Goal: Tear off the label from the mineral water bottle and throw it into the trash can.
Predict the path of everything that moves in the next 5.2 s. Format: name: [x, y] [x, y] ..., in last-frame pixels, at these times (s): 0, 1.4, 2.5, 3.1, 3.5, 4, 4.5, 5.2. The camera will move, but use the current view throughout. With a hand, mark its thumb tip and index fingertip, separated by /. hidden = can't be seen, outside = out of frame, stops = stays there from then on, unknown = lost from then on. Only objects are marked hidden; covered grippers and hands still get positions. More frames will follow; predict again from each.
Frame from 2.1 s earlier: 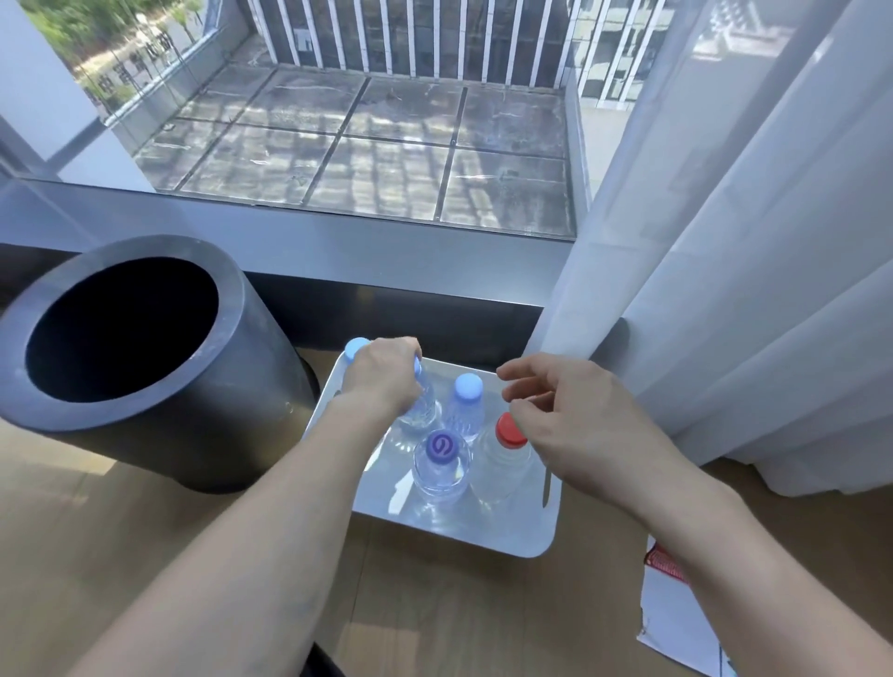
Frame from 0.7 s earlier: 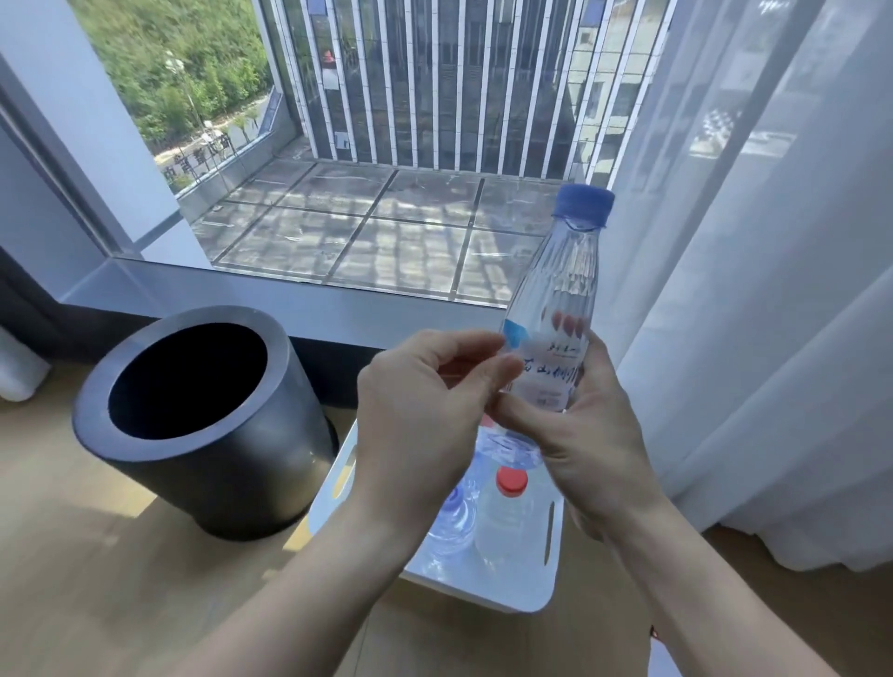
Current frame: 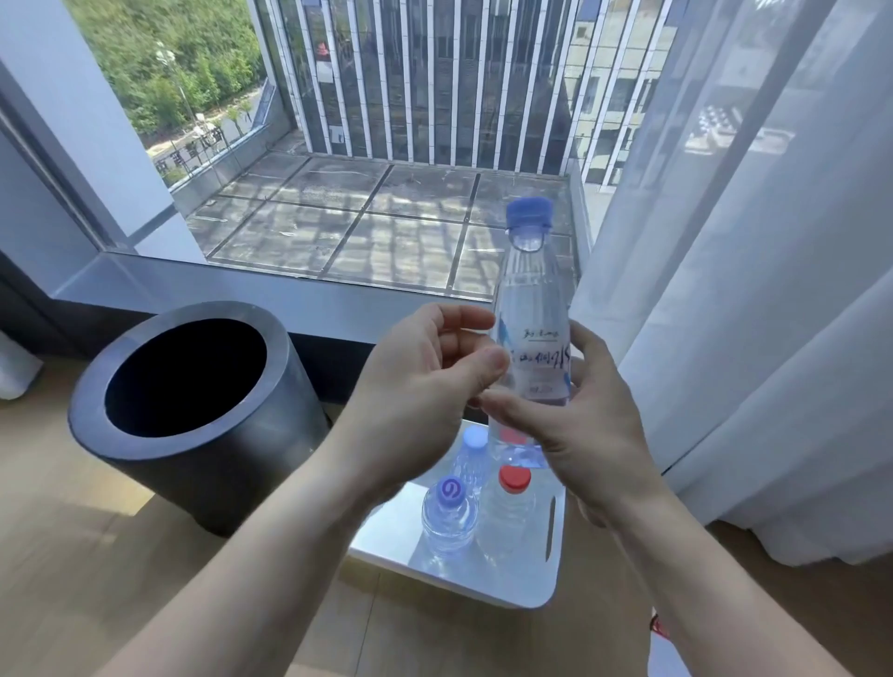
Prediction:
small blue-capped water bottle: [530, 332] [328, 404] [440, 483] [450, 480] stops
small blue-capped water bottle: [373, 473] [373, 473] hidden hidden [404, 488] [576, 375] [674, 333] [519, 391]
clear and blue bottle label: [534, 360] hidden hidden [413, 557] stops
clear and blue bottle label: hidden hidden hidden hidden [407, 529] [580, 402] [691, 363] [712, 239]
left hand: [503, 354]/[506, 324] [346, 359]/[330, 362] [466, 473]/[435, 450] [447, 476]/[450, 433] [410, 434]/[403, 413] [538, 285]/[542, 281] [607, 343]/[627, 332] [526, 205]/[541, 196]
right hand: [475, 398]/[540, 317] [388, 569]/[408, 518] [392, 646]/[372, 608] [470, 654]/[450, 576] [488, 593]/[483, 524] [521, 513]/[507, 447] [594, 452]/[579, 415] [528, 462]/[554, 366]

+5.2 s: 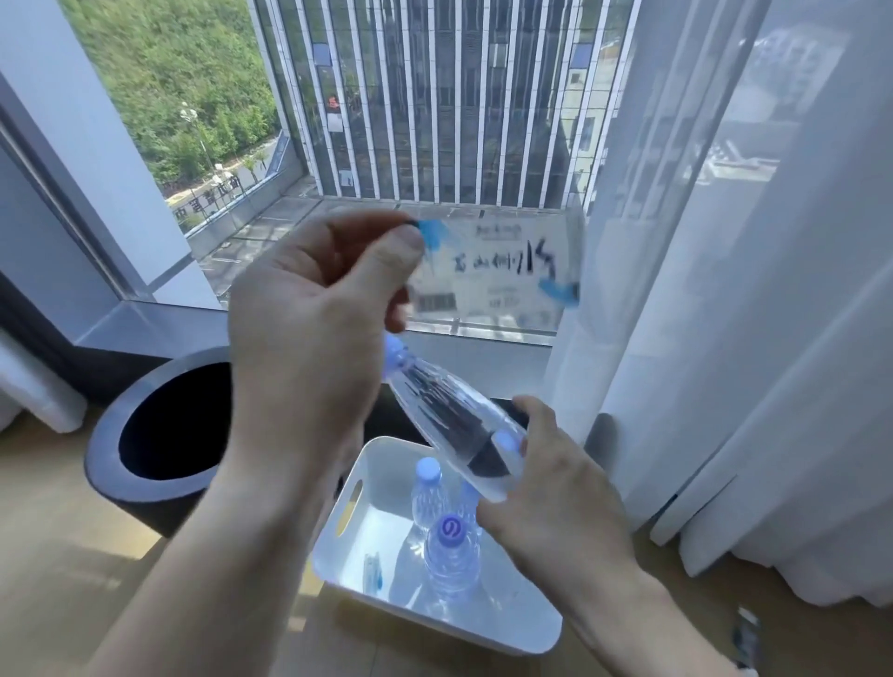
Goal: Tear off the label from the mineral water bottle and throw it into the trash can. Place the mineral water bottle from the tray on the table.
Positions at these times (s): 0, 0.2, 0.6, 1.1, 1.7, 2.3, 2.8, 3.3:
white plastic tray: [435, 551] [435, 551] [435, 551] [435, 551] [435, 551] [417, 620] [410, 644] outside
small blue-capped water bottle: [458, 419] [501, 420] [494, 400] [409, 464] [358, 516] [354, 547] stops
clear and blue bottle label: [495, 265] [363, 355] [364, 520] [356, 598] stops
left hand: [423, 239]/[426, 231] [400, 338]/[381, 332] [345, 493]/[359, 490] [431, 389]/[415, 373] [372, 504]/[355, 487] [346, 488]/[358, 529] [358, 499]/[361, 533] outside
right hand: [474, 492]/[501, 394] [476, 495]/[512, 435] [460, 462]/[487, 411] [411, 551]/[444, 463] [475, 559]/[459, 541] [513, 562]/[508, 588] [554, 566]/[530, 564] [657, 528]/[565, 549]

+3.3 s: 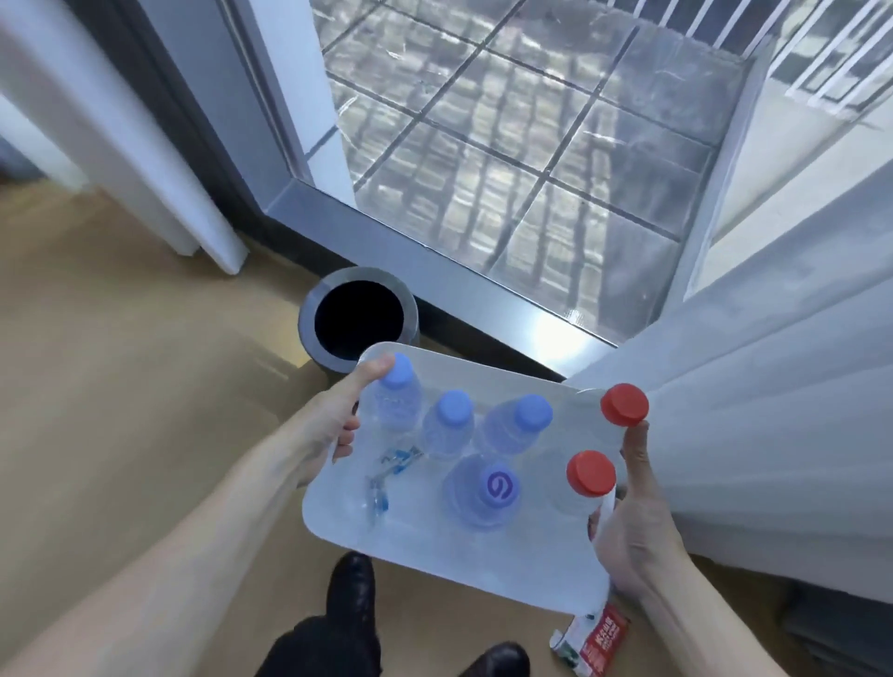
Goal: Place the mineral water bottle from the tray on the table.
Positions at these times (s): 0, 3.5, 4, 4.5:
white plastic tray: [460, 482] hidden hidden outside

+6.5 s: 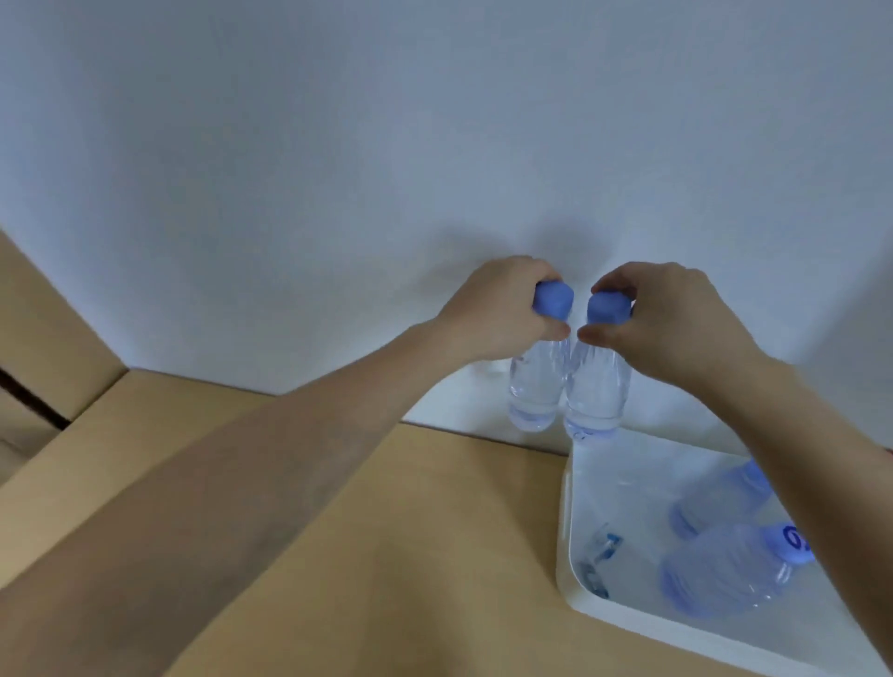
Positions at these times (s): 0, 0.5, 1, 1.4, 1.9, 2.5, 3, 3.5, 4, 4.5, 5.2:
small blue-capped water bottle: [599, 374] [302, 383] [202, 373] [212, 378] stops
small blue-capped water bottle: [540, 360] [258, 367] [160, 368] [169, 370] stops
small blue-capped water bottle: [720, 500] [720, 500] [720, 500] [720, 500] [720, 500] [720, 499] [693, 463] [387, 345] [247, 375] [251, 381] [251, 381]
water bottle with purple logo cap: [733, 568] [733, 568] [733, 568] [733, 568] [733, 568] [717, 565] [729, 536] [444, 368] [283, 383] [292, 393] [292, 393]
left hand: [567, 327]/[560, 297] [253, 344]/[257, 315] [142, 354]/[154, 343] [164, 339]/[169, 304] [551, 433]/[565, 426] [747, 478]/[804, 452] [724, 434]/[738, 412] [385, 313]/[400, 290] [231, 347]/[247, 335] [248, 325]/[260, 310] [748, 454]/[754, 455]
right hand: [583, 329]/[591, 293] [272, 346]/[289, 315] [183, 354]/[193, 334] [191, 344]/[215, 310] [682, 436]/[665, 420] [751, 535]/[787, 535] [740, 498]/[770, 494] [436, 327]/[448, 310] [263, 353]/[273, 343] [267, 359]/[284, 328] outside

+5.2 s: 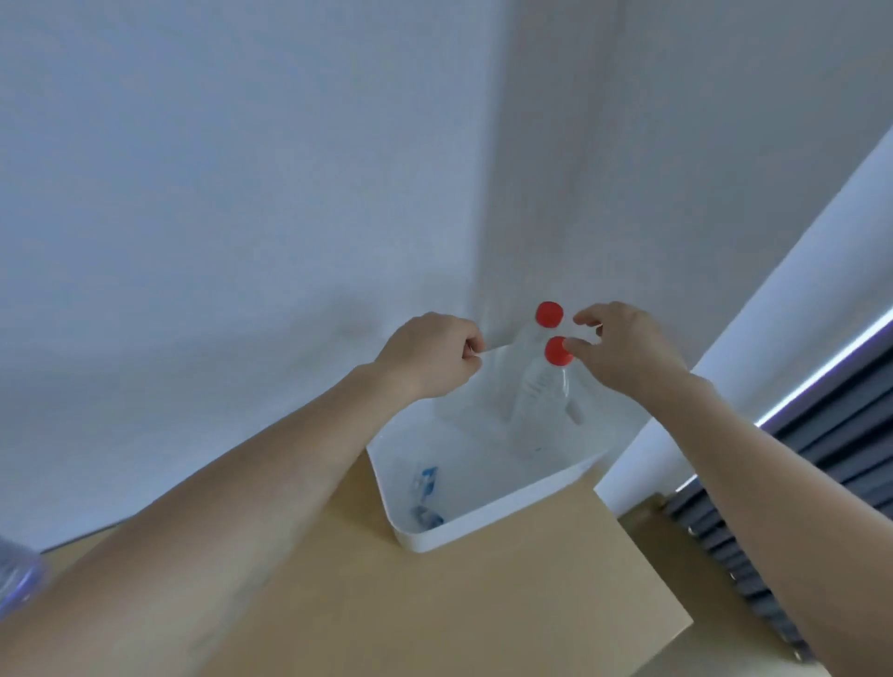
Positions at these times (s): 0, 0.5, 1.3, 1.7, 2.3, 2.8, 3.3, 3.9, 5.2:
red-capped water bottle: [540, 398] [552, 395] [226, 350] [89, 496] [88, 499] [100, 485] stops
red-capped water bottle: [533, 349] [541, 342] [147, 390] [9, 511] [5, 530] [9, 519] stops
left hand: [472, 353]/[478, 350] [545, 337]/[551, 310] [148, 287]/[129, 270] outside outside outside [228, 506]/[228, 508] [327, 435]/[333, 440] [423, 486]/[410, 485]
right hand: [566, 339]/[575, 321] [548, 354]/[560, 345] [182, 268]/[182, 224] [29, 461]/[32, 425] [16, 480]/[14, 432] outside/[6, 421] [331, 419]/[321, 421] [427, 352]/[415, 358] [562, 381]/[544, 362]

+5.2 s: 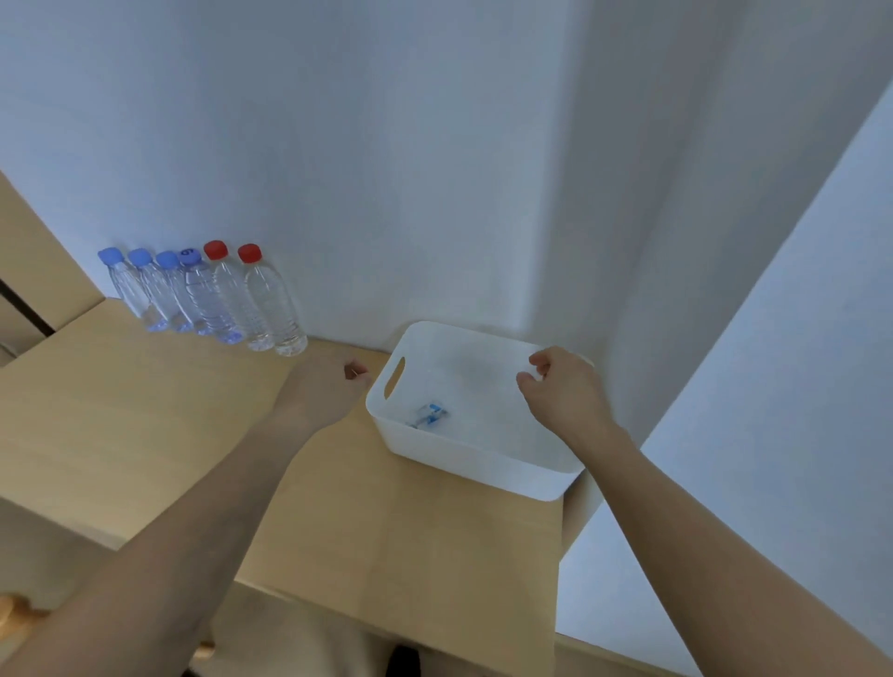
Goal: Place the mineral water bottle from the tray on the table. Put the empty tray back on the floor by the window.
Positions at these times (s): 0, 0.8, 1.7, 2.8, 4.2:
white plastic tray: [477, 412] [455, 380] outside hidden hidden
left hand: [365, 370]/[367, 371] [341, 388]/[353, 389] outside unknown
right hand: [523, 371]/[532, 356] [560, 443]/[553, 384] unknown

